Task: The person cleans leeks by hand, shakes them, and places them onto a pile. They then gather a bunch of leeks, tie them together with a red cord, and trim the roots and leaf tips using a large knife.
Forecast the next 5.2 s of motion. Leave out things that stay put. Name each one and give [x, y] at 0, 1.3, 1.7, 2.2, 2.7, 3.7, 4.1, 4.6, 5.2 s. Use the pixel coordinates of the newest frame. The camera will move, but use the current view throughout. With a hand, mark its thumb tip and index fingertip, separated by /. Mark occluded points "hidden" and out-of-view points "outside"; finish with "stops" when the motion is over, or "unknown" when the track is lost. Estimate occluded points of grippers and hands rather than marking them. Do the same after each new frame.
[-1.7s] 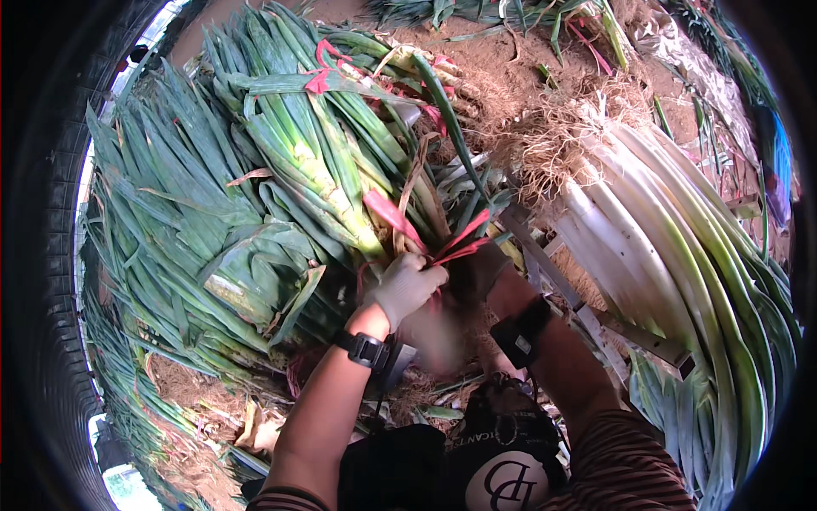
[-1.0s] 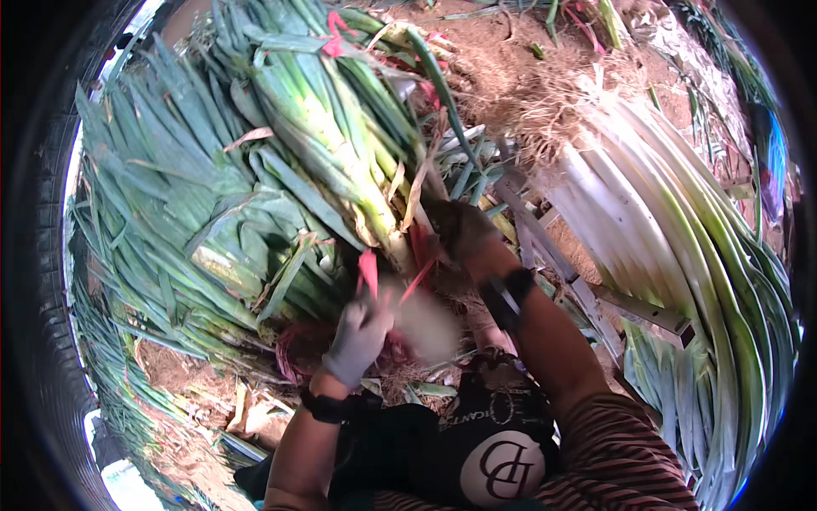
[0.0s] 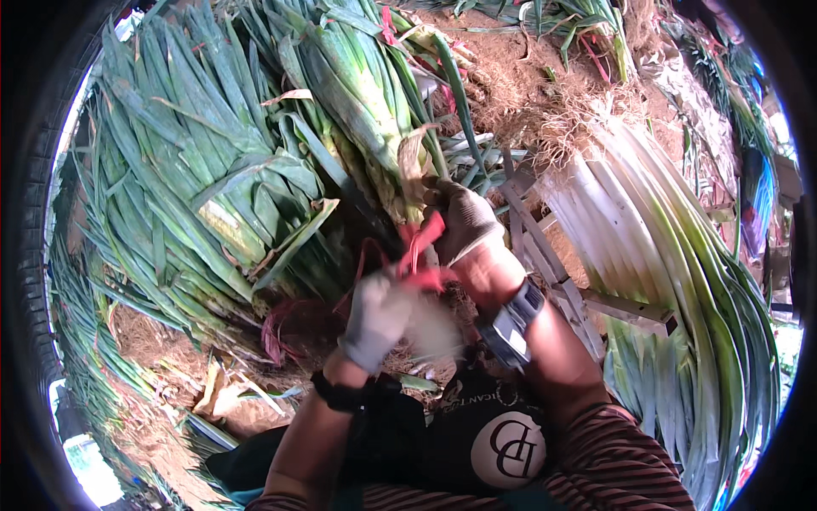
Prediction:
bundle of leeks: [357, 96] [357, 70] [357, 70] [357, 70] [357, 70] [327, 82] [318, 75] [328, 84] [310, 79]
red plastic cord: [408, 262] [264, 365] [268, 375] [258, 362] [251, 315] [290, 161] [289, 153] [307, 173] [269, 224]
red plastic cord: [388, 28] [388, 28] [388, 28] [388, 28] [388, 28] [342, 61] [317, 47] [339, 62] [334, 70]
left hand: [414, 284]/[421, 286] [275, 361]/[297, 356] [290, 379]/[310, 376] [290, 369]/[307, 369] [288, 317]/[292, 311] [311, 112]/[300, 111] [311, 89]/[314, 102] [323, 110]/[312, 115] [279, 152]/[270, 143]

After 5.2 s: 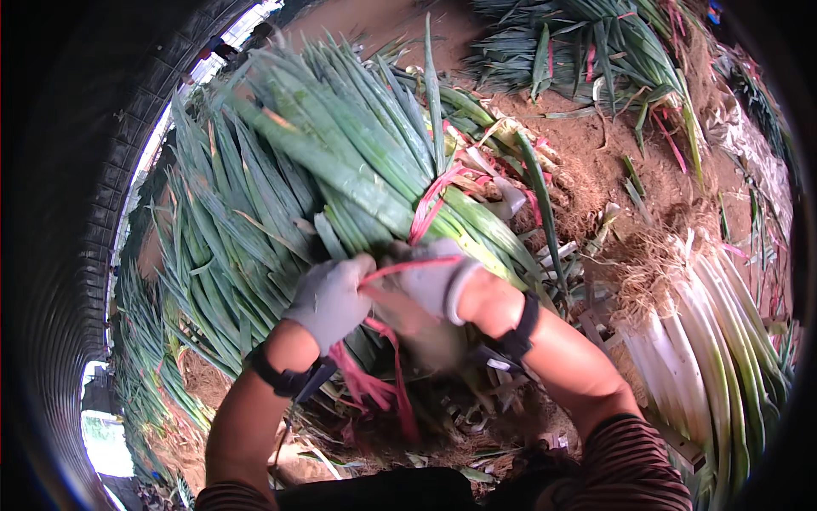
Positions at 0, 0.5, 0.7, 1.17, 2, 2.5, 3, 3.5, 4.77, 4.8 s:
bundle of leeks: [402, 204] [380, 249] [373, 249] [387, 246] [396, 236] [418, 237] [439, 246] [429, 242] [432, 292] [432, 292]
red plastic cord: [364, 358] [359, 411] [339, 392] [363, 364] [386, 363] [386, 352] [399, 333] [398, 319] [203, 453] [186, 460]
red plastic cord: [428, 211] [416, 253] [410, 248] [417, 240] [415, 249] [429, 221] [424, 217] [418, 217] [220, 364] [211, 369]
left hand: [375, 289]/[365, 278] [364, 393]/[347, 384] [335, 367]/[324, 370] [368, 324]/[365, 319] [387, 321]/[382, 296] [419, 270]/[419, 269] [414, 265]/[423, 254] [380, 260]/[381, 245] [163, 438]/[172, 436] [148, 451]/[156, 444]
right hand: [402, 283]/[405, 273] [406, 372]/[395, 356] [398, 345]/[380, 328] [446, 271]/[444, 256] [458, 224]/[456, 217] [397, 336]/[404, 327] [583, 397]/[592, 390] [573, 467]/[579, 461] [586, 436]/[590, 431] [592, 445]/[593, 442]

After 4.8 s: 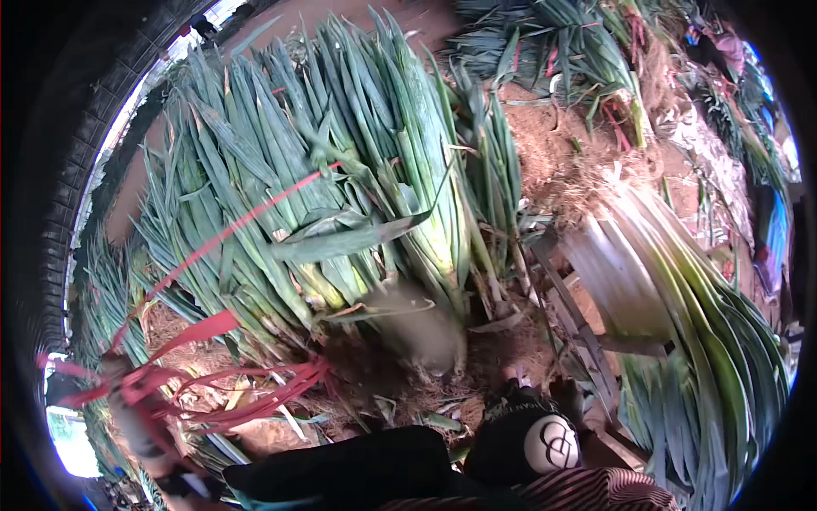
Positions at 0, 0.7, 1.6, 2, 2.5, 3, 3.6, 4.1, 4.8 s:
red plastic cord: [153, 383] outside [329, 509] outside [254, 451] [402, 455] [382, 443] [393, 444] [277, 450]
left hand: [113, 370]/[123, 363] outside [320, 477]/[326, 445] [310, 496]/[239, 466] [258, 457]/[274, 455] [391, 452]/[385, 441] [382, 451]/[374, 430] [401, 440]/[386, 431] [278, 440]/[293, 418]
right hand: [555, 391]/[555, 388] [591, 497]/[610, 402] outside outside [337, 506]/[328, 473] [380, 431]/[372, 420] [383, 461]/[370, 456] [380, 464]/[362, 447] [325, 476]/[294, 466]

